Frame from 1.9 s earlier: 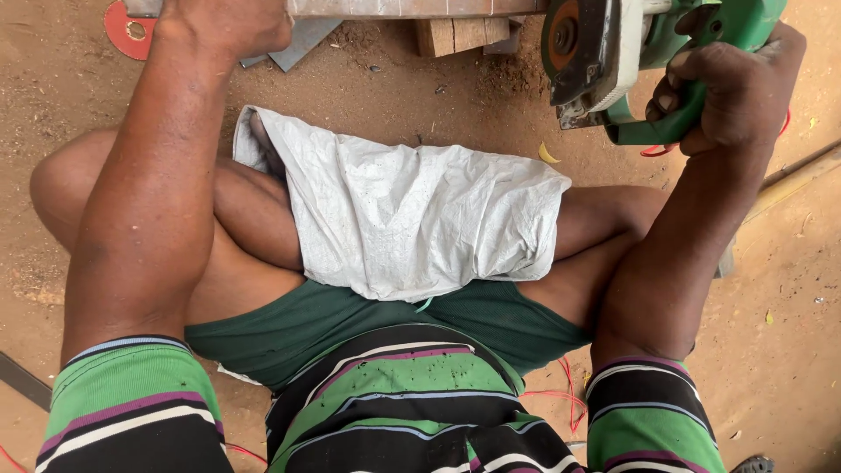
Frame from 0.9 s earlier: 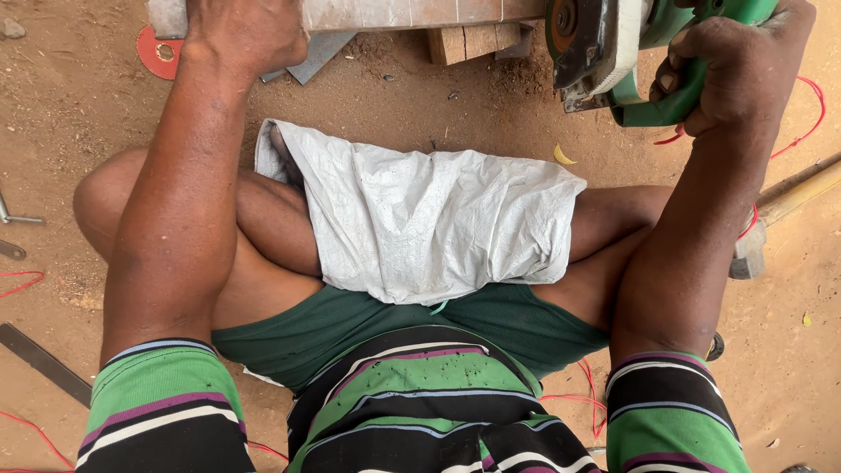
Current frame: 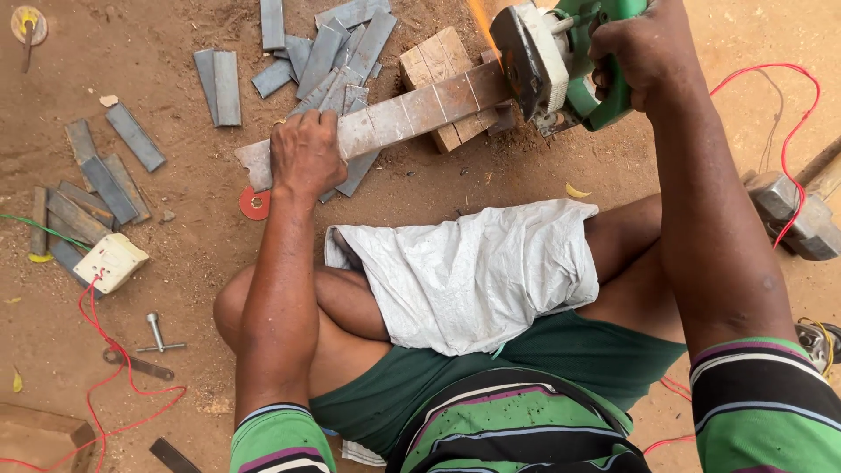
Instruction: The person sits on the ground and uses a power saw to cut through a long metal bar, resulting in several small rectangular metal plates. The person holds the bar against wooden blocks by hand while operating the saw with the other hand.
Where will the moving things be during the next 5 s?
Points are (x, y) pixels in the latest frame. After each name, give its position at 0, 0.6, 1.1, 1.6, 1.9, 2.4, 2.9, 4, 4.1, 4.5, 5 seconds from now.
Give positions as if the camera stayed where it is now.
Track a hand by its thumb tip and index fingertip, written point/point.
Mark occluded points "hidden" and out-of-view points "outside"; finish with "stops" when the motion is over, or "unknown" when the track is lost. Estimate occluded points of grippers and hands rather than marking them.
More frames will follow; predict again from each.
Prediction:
green power saw: (572, 55) (601, 46) (593, 47) (588, 40) (586, 32) (584, 25) (592, 52) (586, 61) (586, 61) (581, 54) (578, 47)
long flat metal bar with chalk marks: (384, 124) (386, 89) (383, 97) (382, 100) stops
left hand: (319, 141)/(324, 131) (328, 106)/(332, 92) (328, 116)/(331, 101) (326, 115)/(330, 105) (328, 114)/(330, 102) (330, 114)/(332, 98) (329, 121)/(331, 103) stops
right hand: (594, 44)/(599, 32) (618, 54)/(623, 46) (607, 52)/(608, 43) (605, 38)/(607, 34) (603, 24)/(608, 18) (602, 16)/(610, 8) (609, 47)/(610, 43) (606, 57)/(615, 39) (605, 57)/(614, 41) (599, 48)/(608, 39) (598, 39)/(607, 40)

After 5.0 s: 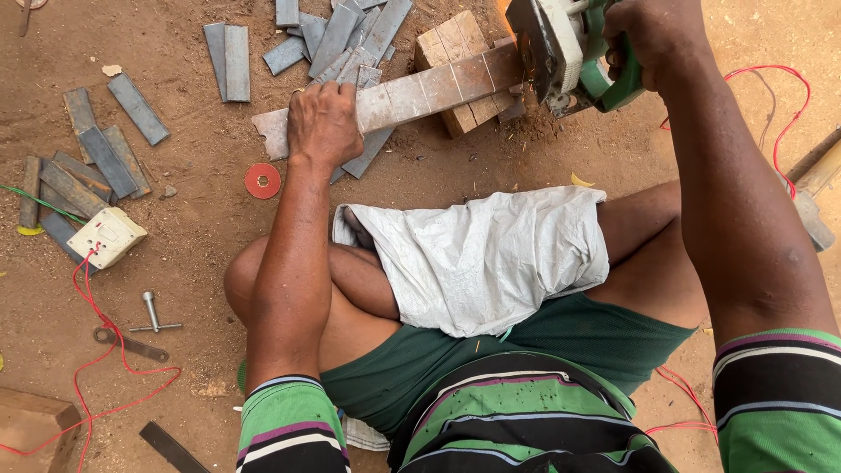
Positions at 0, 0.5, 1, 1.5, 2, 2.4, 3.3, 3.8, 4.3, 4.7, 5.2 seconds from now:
green power saw: (589, 39) (589, 34) (589, 32) (568, 60) (580, 37) (570, 57) (572, 47) (586, 72) (579, 61) (574, 54) (573, 42)
long flat metal bar with chalk marks: (393, 100) (395, 100) (397, 104) (357, 116) (357, 81) (355, 113) (382, 104) stops
left hand: (339, 119)/(341, 104) (341, 120)/(342, 104) (344, 126)/(344, 108) (326, 129)/(323, 120) (330, 130)/(330, 118) (310, 130)/(307, 120) (322, 116)/(330, 107) stops
right hand: (609, 32)/(618, 32) (610, 24)/(619, 20) (605, 17)/(615, 17) (581, 58)/(583, 57) (570, 48)/(580, 26) (574, 52)/(576, 48) (588, 19)/(596, 34) (601, 76)/(606, 63) (595, 61)/(599, 57) (594, 42)/(598, 46) (584, 24)/(593, 35)

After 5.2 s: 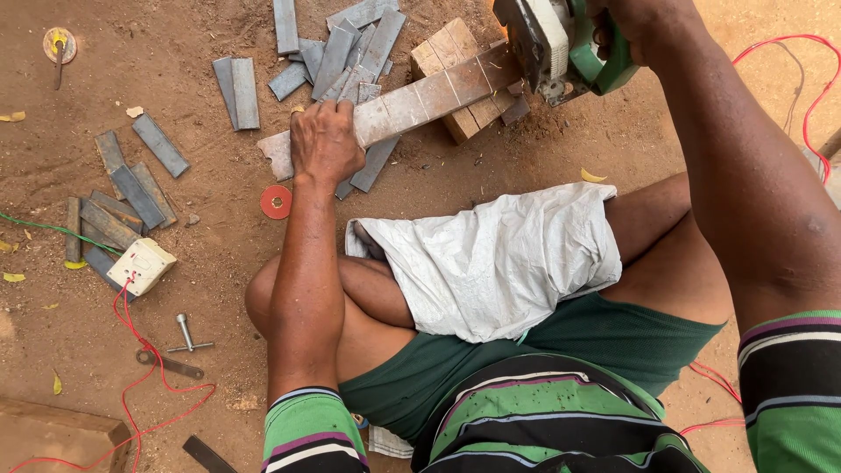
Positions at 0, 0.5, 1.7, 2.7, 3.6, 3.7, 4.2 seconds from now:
green power saw: (576, 29) (576, 32) (583, 32) outside outside stops
long flat metal bar with chalk marks: (393, 112) (393, 113) (392, 110) (398, 97) (400, 89) stops
left hand: (338, 132)/(342, 124) (339, 133)/(342, 121) (339, 133)/(343, 119) (343, 119)/(346, 103) (346, 109)/(351, 96) (345, 108)/(351, 96) (356, 114)/(358, 102)
right hand: (585, 9)/(596, 19) (593, 19)/(599, 24) (601, 30)/(611, 13) (611, 6)/outside outside outside outside

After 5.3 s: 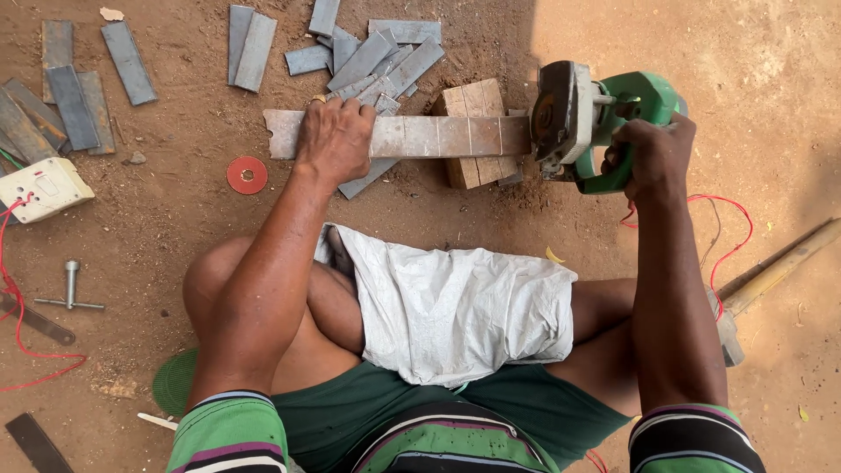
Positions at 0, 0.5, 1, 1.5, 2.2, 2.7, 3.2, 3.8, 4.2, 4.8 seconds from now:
green power saw: (605, 124) (605, 146) (594, 172) (595, 137) (594, 165) (597, 163) (598, 159) (594, 152) stops
long flat metal bar with chalk marks: (405, 137) (452, 130) (501, 130) (506, 119) stops
left hand: (348, 135)/(353, 127) (394, 134)/(396, 120) (415, 162)/(399, 90) (124, 222)/(161, 221) (142, 249)/(84, 211) (275, 163)/(256, 141) (277, 172)/(255, 144) stops
right hand: (621, 129)/(619, 117) (628, 172)/(621, 148) (603, 188)/(598, 170) (604, 139)/(599, 126) (602, 172)/(597, 157) (603, 178)/(600, 166) (604, 176)/(601, 163) (601, 168)/(599, 149) stops

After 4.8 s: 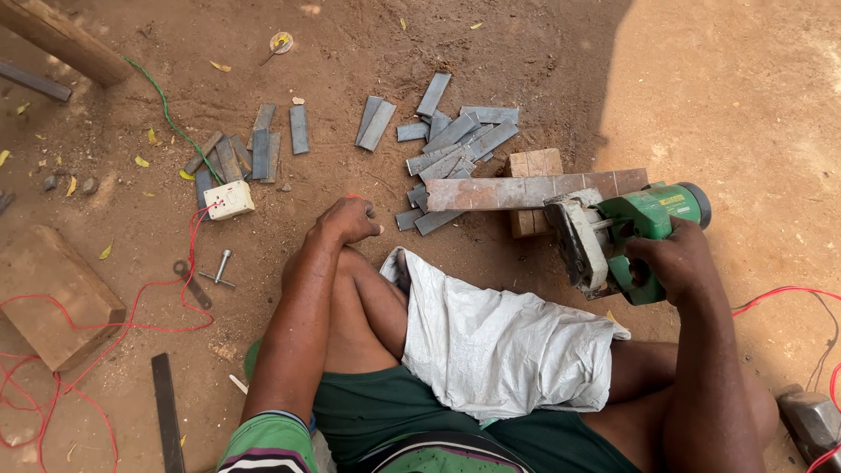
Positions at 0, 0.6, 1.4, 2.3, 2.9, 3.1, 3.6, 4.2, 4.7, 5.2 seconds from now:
green power saw: (623, 235) (627, 236) (628, 238) (621, 254) (623, 240) (617, 234) (609, 241) (605, 246) (610, 255) (683, 244)
long flat metal bar with chalk marks: (536, 191) (536, 191) (536, 191) (536, 191) (544, 215) (533, 213) (524, 228) (523, 231) (522, 237) (517, 239)
left hand: (378, 231)/(369, 214) (375, 227)/(365, 216) (375, 231)/(365, 219) (430, 224)/(427, 209) (483, 242)/(475, 202) (484, 258)/(478, 201) (457, 258)/(463, 213) (461, 238)/(461, 230) (456, 240)/(463, 227) (444, 247)/(451, 235)
right hand: (630, 248)/(630, 234) (630, 245)/(632, 236) (632, 250)/(635, 240) (628, 273)/(624, 256) (632, 262)/(627, 249) (628, 262)/(623, 248) (624, 270)/(616, 254) (613, 274)/(610, 259) (631, 273)/(631, 269) (705, 264)/(703, 248)

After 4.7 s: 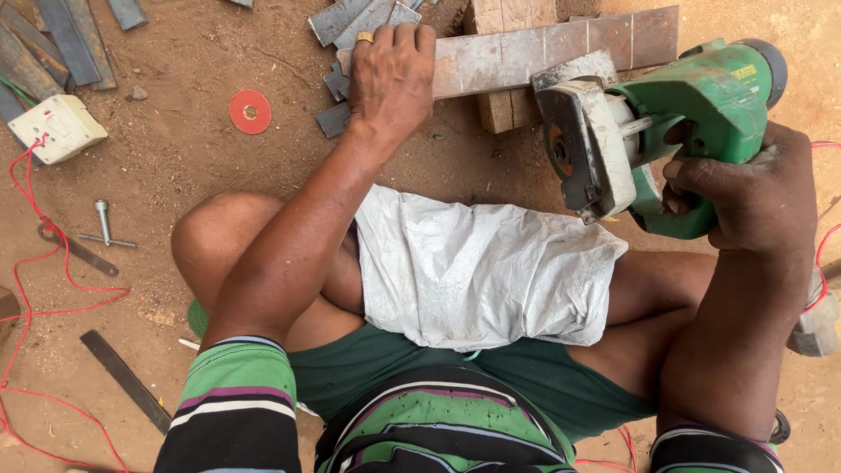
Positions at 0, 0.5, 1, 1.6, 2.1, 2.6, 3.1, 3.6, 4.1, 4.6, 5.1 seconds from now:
green power saw: (657, 131) (776, 104) (755, 102) (774, 87) (767, 87) (740, 84) (735, 84) (734, 83) stops
long flat metal bar with chalk marks: (513, 59) (508, 59) (494, 65) (482, 71) (474, 79) (479, 76) stops
left hand: (406, 62)/(415, 39) (389, 72)/(397, 52) (377, 75)/(388, 37) (383, 85)/(385, 56) (385, 97)/(388, 74) (390, 93)/(391, 71) (390, 94)/(391, 77) (392, 88)/(397, 68) (396, 89)/(397, 69) (396, 91)/(393, 71) (399, 84)/(395, 67)
right hand: (683, 170)/(683, 157) (796, 147)/(804, 115) (773, 127)/(770, 102) (804, 127)/(808, 96) (798, 130)/(800, 102) (754, 118)/(760, 88) (743, 116)/(745, 91) (743, 117)/(741, 94) stops

